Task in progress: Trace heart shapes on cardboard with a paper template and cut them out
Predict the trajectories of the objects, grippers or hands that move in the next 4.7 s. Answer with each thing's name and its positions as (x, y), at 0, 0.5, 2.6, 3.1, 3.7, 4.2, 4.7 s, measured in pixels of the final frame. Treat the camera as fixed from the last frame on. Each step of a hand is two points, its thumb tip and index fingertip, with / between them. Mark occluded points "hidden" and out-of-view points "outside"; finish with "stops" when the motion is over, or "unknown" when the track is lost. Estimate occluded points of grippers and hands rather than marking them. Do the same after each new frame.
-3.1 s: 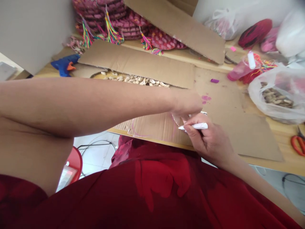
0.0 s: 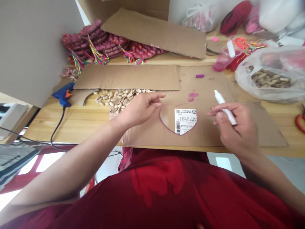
white marker pen: (225, 107) (214, 108) hidden hidden (241, 123) (232, 122) (230, 122)
heart-shaped cardboard template with label: (179, 118) (179, 118) hidden (213, 119) (204, 124) stops
cardboard strip with traced hearts: (195, 127) (195, 127) (177, 122) (168, 123) (169, 123) (171, 124) (172, 122)
left hand: (160, 105)/(167, 97) (168, 119)/(162, 101) (113, 114)/(109, 108) (103, 116)/(101, 108) (162, 129)/(165, 126) (162, 136)/(163, 132) (167, 148)/(159, 145)
right hand: (216, 114)/(214, 109) (208, 114)/(205, 109) unknown

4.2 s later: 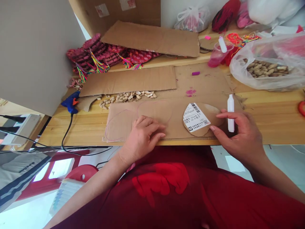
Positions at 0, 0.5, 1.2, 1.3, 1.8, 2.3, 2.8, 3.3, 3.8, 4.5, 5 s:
white marker pen: (231, 113) (229, 114) (219, 114) (218, 113) (214, 114) (232, 107) outside (263, 105) (229, 95) (217, 113) (215, 115)
heart-shaped cardboard template with label: (203, 120) (203, 119) (193, 119) (194, 119) (191, 121) stops
left hand: (164, 133)/(164, 129) (168, 144)/(161, 142) (169, 139)/(170, 128) (171, 140)/(173, 126) (176, 139)/(179, 125) (174, 138)/(180, 129) (181, 137)/(186, 132) (187, 137)/(193, 129) (187, 137)/(193, 130) (190, 139)/(193, 129) (187, 137)/(193, 130)
right hand: (212, 125)/(218, 116) (210, 126)/(216, 118) (202, 131)/(208, 118) (201, 131)/(207, 118) (201, 132)/(203, 119) (215, 124)/(221, 111) (279, 103)/(274, 101) (246, 112)/(238, 108) (230, 107)/(217, 103) (203, 126)/(203, 115) (203, 128)/(202, 117)

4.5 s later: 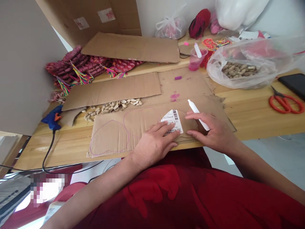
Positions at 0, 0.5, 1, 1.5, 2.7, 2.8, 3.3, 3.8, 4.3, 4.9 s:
white marker pen: (198, 115) (196, 117) (197, 117) (202, 113) (199, 116) (199, 118) (197, 119) (195, 120) stops
left hand: (176, 144)/(178, 133) (174, 142)/(179, 134) (174, 141)/(179, 134) (163, 132)/(176, 127) (168, 134)/(177, 128) (171, 137)/(177, 130) (176, 140)/(178, 129) (175, 140)/(177, 130) (169, 140)/(174, 132) (163, 134)/(171, 136)
right hand: (188, 129)/(186, 118) (188, 130)/(185, 120) (189, 130)/(186, 120) (191, 134)/(189, 117) (189, 136)/(186, 120) (188, 137)/(185, 121) (188, 136)/(185, 123) (187, 137)/(184, 125) stops

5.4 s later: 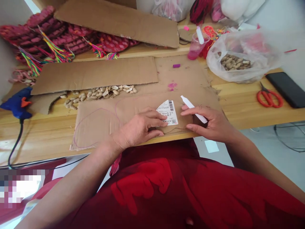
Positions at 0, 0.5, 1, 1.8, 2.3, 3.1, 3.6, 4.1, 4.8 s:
white marker pen: (194, 109) (195, 107) (195, 107) (196, 107) (195, 107) (196, 103) (182, 108) stops
left hand: (165, 134)/(169, 126) (165, 133)/(168, 126) (165, 133)/(169, 127) (165, 133)/(168, 128) (162, 127)/(166, 127) (163, 127)/(166, 127) (150, 118)/(155, 113) (130, 111)/(138, 108) (155, 119)/(166, 119)
right hand: (187, 126)/(183, 114) (189, 128)/(183, 111) (188, 128)/(183, 110) (188, 128)/(183, 111) (187, 128)/(183, 111) (187, 116)/(181, 106) (178, 122)/(171, 112) stops

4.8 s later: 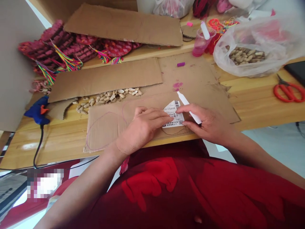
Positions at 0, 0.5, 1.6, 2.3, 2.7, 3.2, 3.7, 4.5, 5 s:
white marker pen: (189, 107) (220, 95) (213, 107) (250, 88) (234, 86) (227, 89) (229, 96) stops
heart-shaped cardboard template with label: (179, 118) (183, 116) (183, 117) (201, 96) (187, 112) (186, 109) (186, 107) (186, 110) (186, 110)
left hand: (162, 121)/(173, 120) (173, 124)/(181, 126) (175, 142)/(181, 123) (190, 103)/(185, 92) (179, 97)/(172, 103) (175, 102)/(167, 103) (178, 107)/(167, 105) (184, 111)/(165, 89) (185, 113)/(162, 88)
right hand: (185, 122)/(177, 113) (208, 104)/(203, 99) (197, 126)/(198, 113) (223, 102)/(220, 105) (229, 97)/(214, 103) (224, 98)/(209, 101) (212, 102)/(209, 92) stops

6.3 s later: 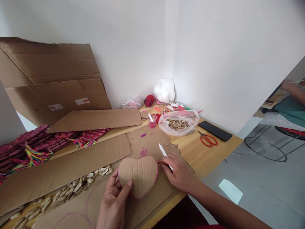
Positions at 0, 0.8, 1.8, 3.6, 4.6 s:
white marker pen: (166, 158) (163, 153) (160, 158) (163, 161) (163, 161)
heart-shaped cardboard template with label: (138, 175) (142, 177) (142, 176) (141, 178) (140, 187)
red fabric scrap: (182, 108) (182, 108) (182, 108) (194, 101) (163, 182)
left hand: (133, 176)/(123, 164) (134, 178)/(127, 167) (135, 181)/(127, 168) (136, 176)/(124, 167) (137, 182)/(132, 169)
right hand: (165, 164)/(159, 165) (162, 165)/(159, 163) (163, 164)/(160, 162) (197, 91)/(201, 89) (149, 151)/(140, 151)

